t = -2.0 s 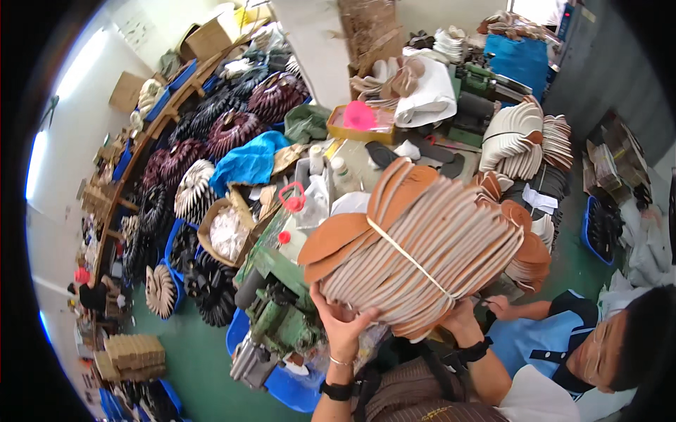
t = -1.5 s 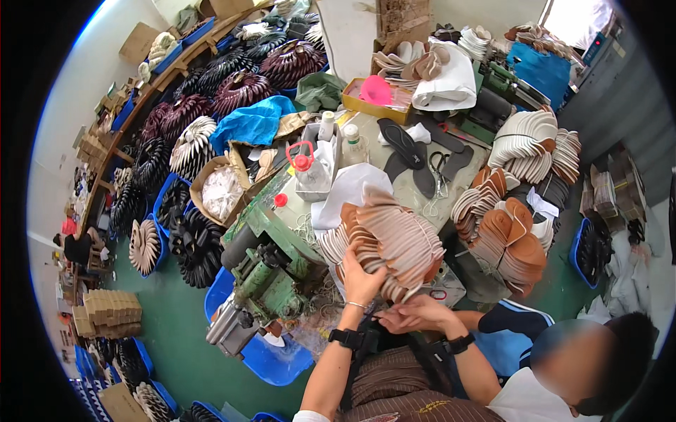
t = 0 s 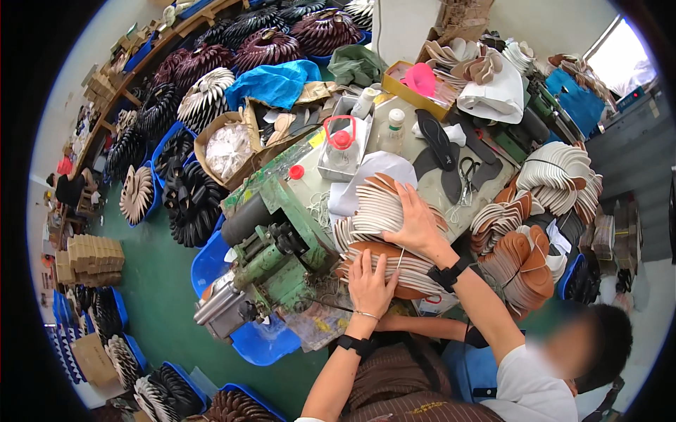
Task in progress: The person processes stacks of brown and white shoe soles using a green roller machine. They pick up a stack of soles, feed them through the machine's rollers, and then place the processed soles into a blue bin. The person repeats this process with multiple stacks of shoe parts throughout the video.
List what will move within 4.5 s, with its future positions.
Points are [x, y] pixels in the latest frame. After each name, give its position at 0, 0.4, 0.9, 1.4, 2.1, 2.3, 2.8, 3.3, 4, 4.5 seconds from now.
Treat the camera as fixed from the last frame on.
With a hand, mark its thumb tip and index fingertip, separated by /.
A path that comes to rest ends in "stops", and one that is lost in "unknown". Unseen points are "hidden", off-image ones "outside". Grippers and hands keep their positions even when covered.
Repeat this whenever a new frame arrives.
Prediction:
tied bundle of brown and white soles: [393, 237] [391, 237] [408, 271] [386, 246] [395, 239] stops
thick stack of brown and white soles: hidden hidden [394, 223] [497, 167] [229, 380] [219, 388] [213, 374] [203, 368] [216, 378] [224, 383]
left hand: [395, 271]/[384, 254] [390, 268]/[380, 259] [402, 255]/[399, 234] [392, 219]/[379, 201] [272, 420]/[210, 377] outside/[194, 380] [226, 400]/[193, 370] [198, 381]/[182, 360] [197, 384]/[204, 366] [209, 390]/[216, 372]
right hand: [386, 235]/[400, 181] [384, 242]/[390, 183] [398, 255]/[405, 192] [465, 214]/[528, 150] [278, 399]/[261, 379] [253, 409]/[240, 383] [235, 397]/[233, 360] [247, 388]/[245, 373] [260, 340]/[263, 327] [231, 332]/[236, 332]

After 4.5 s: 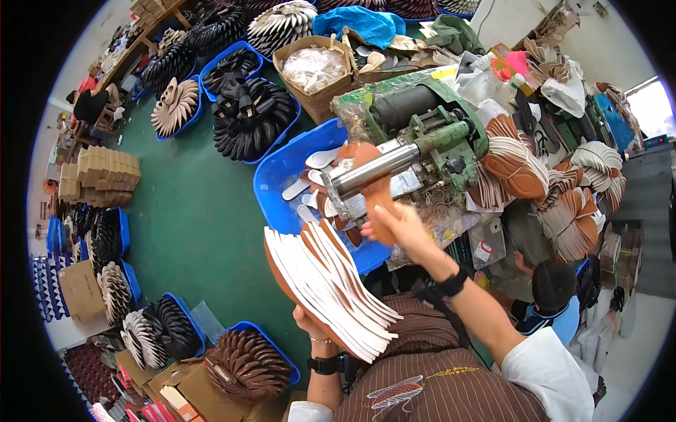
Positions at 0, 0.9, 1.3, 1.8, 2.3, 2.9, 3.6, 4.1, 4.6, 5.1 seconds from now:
thick stack of brown and white soles: [325, 290] [348, 264] [359, 266] [344, 262] [350, 250] [360, 261] [363, 258] [367, 253] [375, 259] [371, 255]
left hand: [296, 303]/[315, 275] [335, 282]/[328, 259] [349, 280]/[332, 256] [329, 271]/[323, 260] [321, 260]/[317, 248] [356, 275]/[323, 251] [357, 266]/[323, 245] [361, 260]/[329, 240] [375, 260]/[343, 241] [362, 257]/[346, 239]
right hand: [376, 209]/[370, 214] [390, 216]/[379, 219] [400, 211]/[392, 217] [368, 234]/[361, 246] [367, 232]/[357, 239] [404, 201]/[396, 213] [404, 195]/[399, 208] [397, 209]/[385, 222] [412, 217]/[409, 233] [403, 200]/[393, 202]

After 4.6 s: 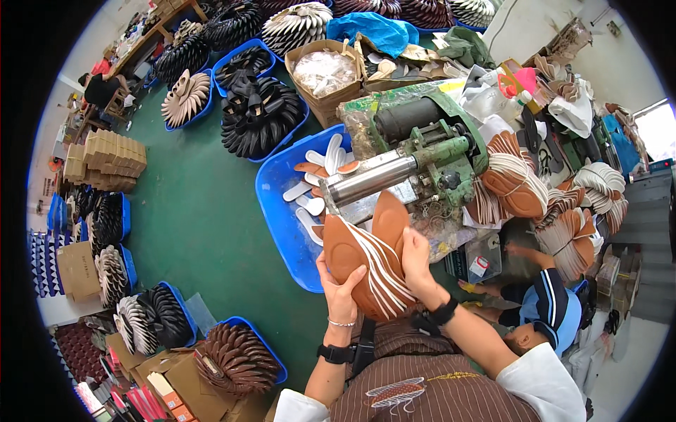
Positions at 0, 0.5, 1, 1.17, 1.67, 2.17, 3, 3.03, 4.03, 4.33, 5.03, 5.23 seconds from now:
thick stack of brown and white soles: [364, 267] [362, 263] [355, 257] [357, 258] [360, 258] [352, 254] [348, 257] [347, 255] [349, 257] [329, 270] [348, 268] [355, 272]
brown shoe sole: hidden hidden hidden hidden hidden hidden hidden hidden hidden [416, 219] [391, 226] [361, 182]
left hand: [363, 268]/[334, 247] [352, 264]/[338, 245] [347, 259]/[336, 246] [347, 259]/[336, 244] [348, 261]/[335, 244] [351, 258]/[339, 241] [353, 255]/[317, 244] [351, 256]/[318, 245] [314, 255]/[310, 241] [311, 253]/[309, 239] [337, 252]/[342, 244] [345, 255]/[346, 246]
right hand: [406, 228]/[402, 243] [397, 210]/[387, 212] [382, 240]/[373, 241] [400, 233]/[388, 239] [394, 220]/[381, 219] [370, 257]/[368, 247] [368, 274]/[373, 246] [365, 275]/[369, 248] [387, 265]/[390, 247] [407, 232]/[415, 219] [384, 223]/[381, 227] [364, 268]/[361, 270]

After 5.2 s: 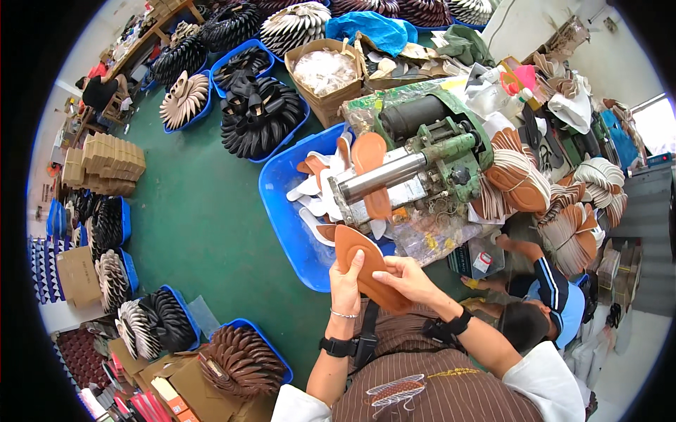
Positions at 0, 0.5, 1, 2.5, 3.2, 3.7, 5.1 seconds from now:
tied bundle of brown and white soles: [518, 173] [518, 173] [512, 169] [535, 187] [513, 167] stops
small stack of brown and white soles: hidden hidden hidden [583, 168] [546, 183] [433, 242] [384, 264]
left hand: [358, 251]/[358, 242] [354, 261]/[351, 251] [473, 241]/[458, 226] [541, 204]/[530, 185] [557, 207]/[523, 182] [418, 245]/[403, 227] [387, 275]/[353, 242]
right hand: [377, 264]/[373, 266] [475, 216]/[483, 197] [514, 186]/[519, 156] [597, 162]/[586, 156] [560, 203]/[562, 184] [456, 219]/[454, 223] [387, 287]/[384, 246]

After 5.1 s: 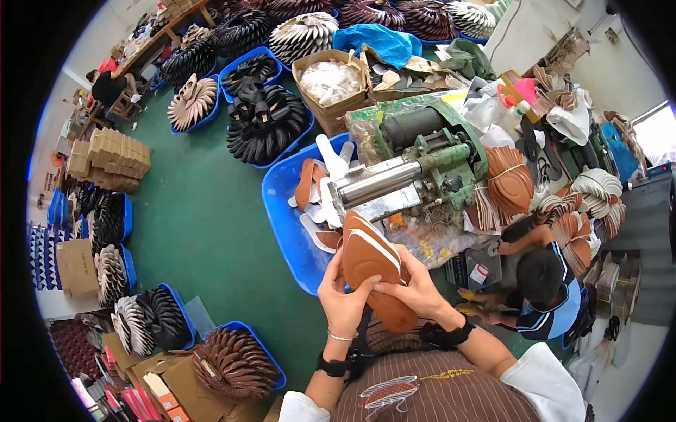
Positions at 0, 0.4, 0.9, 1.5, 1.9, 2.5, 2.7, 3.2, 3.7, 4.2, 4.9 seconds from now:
small stack of brown and white soles: [375, 266] [358, 261] [353, 256] [332, 271] [339, 274] [325, 257] [327, 254] [327, 270] [338, 267] [340, 265] [341, 272]
brown shoe sole: hidden hidden hidden hidden hidden hidden hidden [384, 218] [362, 182] hidden hidden
left hand: [378, 277]/[347, 245] [373, 289]/[361, 258] [368, 275]/[344, 255] [325, 284]/[332, 255] [340, 288]/[338, 260] [334, 271]/[316, 255] [325, 262]/[317, 252] [321, 277]/[315, 261] [343, 273]/[330, 256] [357, 266]/[340, 255] [347, 265]/[346, 257]
right hand: [377, 287]/[376, 250] [381, 286]/[384, 248] [375, 279]/[390, 244] [395, 238]/[397, 217] [387, 220]/[382, 217] [345, 272]/[359, 230] [351, 270]/[361, 234] [383, 230]/[382, 219] [368, 268]/[366, 267] [363, 273]/[363, 266] [404, 230]/[401, 232]

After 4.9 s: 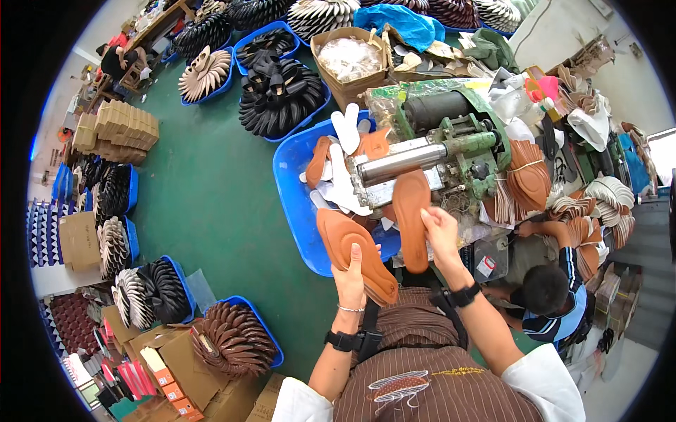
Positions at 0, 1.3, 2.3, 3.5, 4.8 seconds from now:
tied bundle of brown and white soles: [529, 175] [529, 175] [529, 175] [529, 175] [551, 179]
small stack of brown and white soles: [354, 253] [364, 260] [370, 264] hidden hidden
left hand: [361, 246]/[360, 238] [351, 250]/[374, 244] [343, 239]/[354, 254] [456, 226]/[449, 221] [517, 188]/[515, 204]
right hand: [421, 214]/[418, 216] [408, 233]/[409, 228] [377, 294]/[374, 285] [531, 218]/[531, 212] [586, 189]/[586, 181]

